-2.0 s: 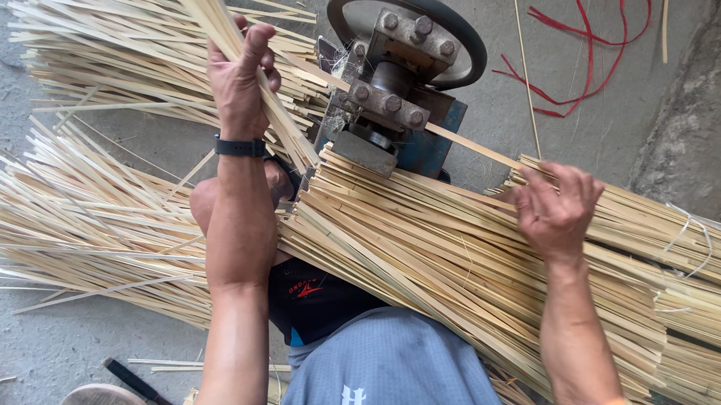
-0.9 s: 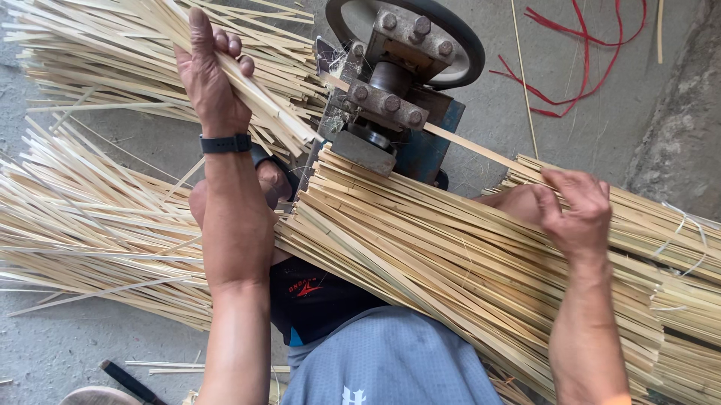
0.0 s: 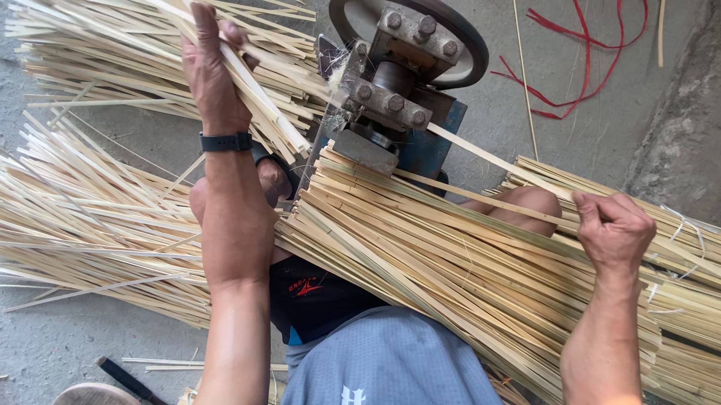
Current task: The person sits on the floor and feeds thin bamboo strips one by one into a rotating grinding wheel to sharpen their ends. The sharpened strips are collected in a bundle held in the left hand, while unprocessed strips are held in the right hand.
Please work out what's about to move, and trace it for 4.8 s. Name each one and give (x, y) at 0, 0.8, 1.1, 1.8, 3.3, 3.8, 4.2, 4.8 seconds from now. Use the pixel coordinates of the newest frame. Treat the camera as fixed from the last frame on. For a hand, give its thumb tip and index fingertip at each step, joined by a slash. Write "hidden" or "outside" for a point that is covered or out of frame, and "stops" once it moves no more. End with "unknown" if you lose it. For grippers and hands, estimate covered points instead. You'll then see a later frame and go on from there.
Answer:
bundle of thin bamboo strips: (230, 63) (256, 61) (235, 61) (232, 59) (232, 38) (228, 52) (231, 56) (140, 121)
thin bamboo strip: (569, 196) (328, 68) (246, 47) hidden hidden hidden hidden hidden
thin bamboo strip: hidden (547, 212) (544, 177) (342, 70) hidden hidden hidden hidden
left hand: (195, 20)/(213, 16) (258, 29)/(252, 17) (209, 20)/(217, 18) (242, 30)/(208, 11) (267, 72)/(243, 63) (265, 104)/(257, 112) (264, 93)/(259, 95) (179, 157)/(167, 157)
right hand: (576, 195)/(581, 201) (545, 218)/(552, 209) (561, 192)/(579, 187) (477, 224)/(482, 218) (499, 262)/(507, 259) (500, 311)/(504, 307) (504, 289)/(507, 288) (519, 252)/(528, 258)

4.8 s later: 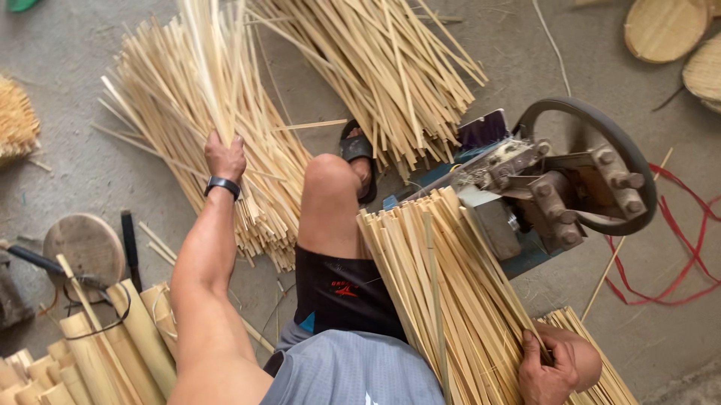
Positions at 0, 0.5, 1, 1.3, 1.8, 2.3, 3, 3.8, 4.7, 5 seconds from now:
bundle of thin bamboo strips: hidden hidden hidden hidden hidden (351, 66) (322, 62) (349, 71) stops
thin bamboo strip: (534, 332) (598, 286) (520, 217) (486, 176) (342, 55) hidden hidden hidden hidden hidden
thin bamboo strip: hidden hidden hidden hidden (573, 275) (484, 171) (337, 44) hidden hidden hidden
thin bamboo strip: hidden hidden hidden hidden hidden hidden (597, 273) (418, 97) hidden hidden
thin bamboo strip: hidden hidden hidden hidden hidden hidden hidden hidden (491, 166) (365, 44)
left hand: (239, 137)/(228, 134) (228, 128)/(206, 118) (396, 81)/(385, 64) (382, 58)/(396, 55) (325, 28)/(338, 13) (369, 48)/(373, 45) (309, 19)/(332, 19) (361, 32)/(372, 41) (359, 30)/(367, 42) (354, 30)/(365, 38)
right hand: (529, 332)/(536, 340) (600, 307)/(598, 306) (536, 247)/(551, 233) (499, 265)/(503, 257) (579, 284)/(586, 278) (518, 246)/(524, 236) (617, 299)/(626, 299) (522, 281)/(522, 275) (503, 268)/(507, 263) (582, 284)/(587, 278)

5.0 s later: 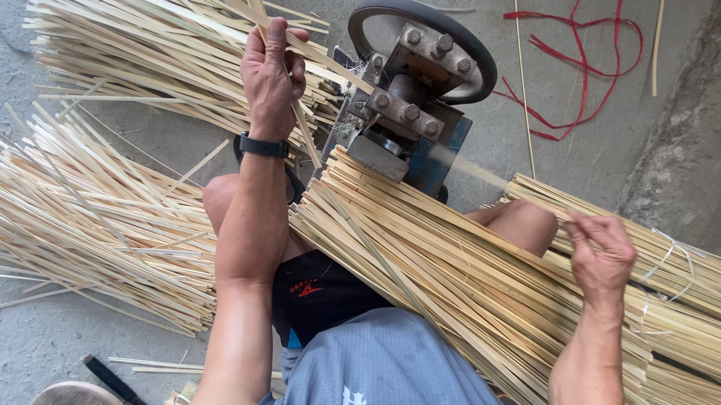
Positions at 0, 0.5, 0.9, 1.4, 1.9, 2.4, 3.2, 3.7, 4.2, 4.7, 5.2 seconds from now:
bundle of thin bamboo strips: (279, 68) (254, 68) (286, 69) (240, 62) (284, 69) (268, 74) (285, 68) (265, 68) (263, 63) (289, 73) (284, 67)
thin bamboo strip: (569, 217) (461, 147) (357, 76) hidden hidden hidden hidden hidden hidden hidden hidden
thin bamboo strip: hidden hidden (494, 234) (561, 211) (446, 140) (267, 41) hidden hidden hidden hidden hidden
thin bamboo strip: hidden hidden hidden hidden hidden (564, 207) (370, 88) (266, 43) hidden hidden hidden
thin bamboo strip: hidden hidden hidden hidden hidden hidden hidden (522, 233) (576, 225) (461, 155) (283, 43)
left hand: (270, 27)/(286, 32) (227, 27)/(246, 23) (280, 23)/(297, 28) (198, 30)/(222, 19) (287, 28)/(295, 36) (254, 23)/(266, 25) (291, 28)/(293, 22) (254, 24)/(266, 27) (238, 28)/(257, 9) (300, 37)/(306, 36) (283, 27)/(294, 30)
right hand: (565, 224)/(569, 217) (483, 210)/(489, 199) (493, 239)/(497, 232) (569, 217)/(575, 214) (480, 227)/(485, 213) (568, 219)/(573, 212) (494, 232)/(493, 231) (520, 235)/(522, 228) (582, 234)/(588, 231) (504, 209)/(509, 201) (549, 234)/(553, 228)

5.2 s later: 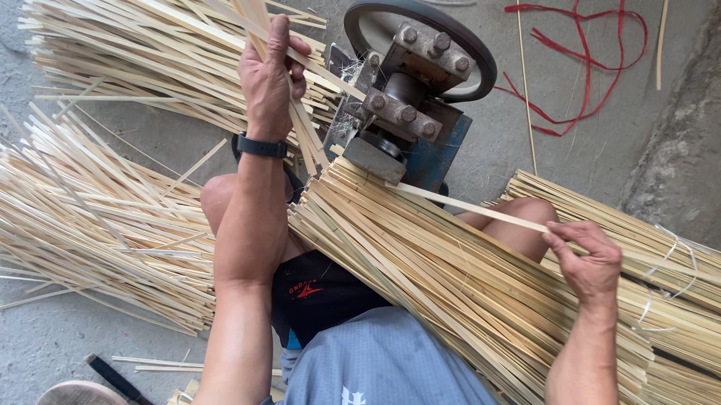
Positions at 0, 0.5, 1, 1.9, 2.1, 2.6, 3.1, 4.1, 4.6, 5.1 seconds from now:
bundle of thin bamboo strips: (277, 68) (236, 66) (279, 67) (257, 67) (277, 67) (273, 70) (255, 70) (248, 66) (268, 68) (268, 66)
thin bamboo strip: (546, 230) (498, 169) (361, 84) hidden hidden hidden hidden hidden hidden hidden
thin bamboo strip: hidden hidden (495, 226) (538, 195) (456, 146) (317, 61) hidden hidden hidden hidden
thin bamboo strip: hidden hidden hidden hidden hidden (546, 225) (521, 180) (251, 57) hidden hidden
thin bamboo strip: hidden hidden hidden hidden hidden hidden hidden (559, 208) (485, 163) (349, 80)
left hand: (275, 27)/(287, 29) (211, 32)/(228, 19) (278, 23)/(300, 40) (253, 27)/(264, 19) (301, 40)/(285, 19) (280, 30)/(280, 20) (225, 30)/(241, 17) (214, 23)/(238, 15) (282, 43)/(270, 26) (266, 26)/(261, 12)
right hand: (547, 231)/(552, 225) (522, 206)/(528, 196) (493, 227)/(494, 226) (541, 202)/(544, 193) (502, 197)/(505, 183) (543, 230)/(547, 219) (529, 205)/(543, 189) (565, 207)/(568, 210) (514, 193)/(523, 178) (480, 237)/(480, 230)

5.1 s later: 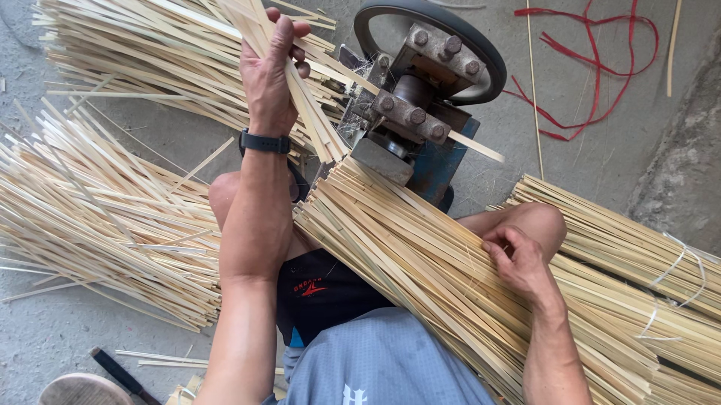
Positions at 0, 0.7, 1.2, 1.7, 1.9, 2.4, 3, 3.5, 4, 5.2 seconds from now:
bundle of thin bamboo strips: (282, 65) (221, 65) (276, 66) (282, 63) (266, 63) (260, 71) (281, 67) (254, 61) (283, 70) (282, 70)
thin bamboo strip: hidden (576, 226) (457, 147) (302, 40) (278, 44) hidden hidden hidden hidden hidden
thin bamboo strip: hidden hidden hidden (510, 235) (502, 237) (546, 206) (373, 90) (261, 50) hidden hidden
thin bamboo strip: hidden hidden hidden hidden hidden hidden (527, 233) (540, 198) (453, 134) hidden
left hand: (281, 26)/(276, 12) (174, 32)/(183, 6) (292, 37)/(288, 26) (280, 19)/(288, 20) (248, 17)/(264, 15) (258, 35)/(257, 24) (286, 27)/(289, 20) (230, 17)/(242, 18) (290, 31)/(285, 13) (293, 27)/(287, 11)
right hand: (486, 241)/(486, 234) (594, 228)/(592, 235) (493, 220)/(500, 214) (516, 240)/(518, 237) (503, 244)/(507, 235) (546, 210)/(552, 202) (525, 234)/(524, 229) (538, 203)/(543, 195) (482, 241)/(486, 235) (477, 236)/(483, 223)

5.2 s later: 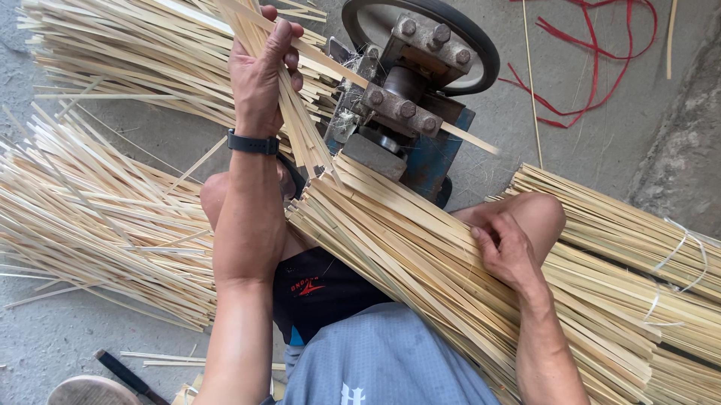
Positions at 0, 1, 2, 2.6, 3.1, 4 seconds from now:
bundle of thin bamboo strips: (270, 70) (262, 67) (261, 67) (270, 66) (241, 67) (265, 67)
thin bamboo strip: (355, 79) (271, 39) hidden hidden hidden hidden
thin bamboo strip: hidden (490, 217) (521, 180) (347, 73) hidden hidden
thin bamboo strip: hidden hidden hidden (500, 220) (556, 203) (277, 44)
left hand: (279, 26)/(273, 10) (265, 26)/(262, 12) (277, 41)/(260, 7) (277, 26)/(280, 18) (214, 22)/(225, 24) (262, 24)/(266, 15)
right hand: (475, 230)/(480, 217) (484, 226)/(488, 223) (530, 178)/(539, 189) (498, 226)/(500, 215) (560, 206)/(566, 204) (569, 230)/(574, 222)

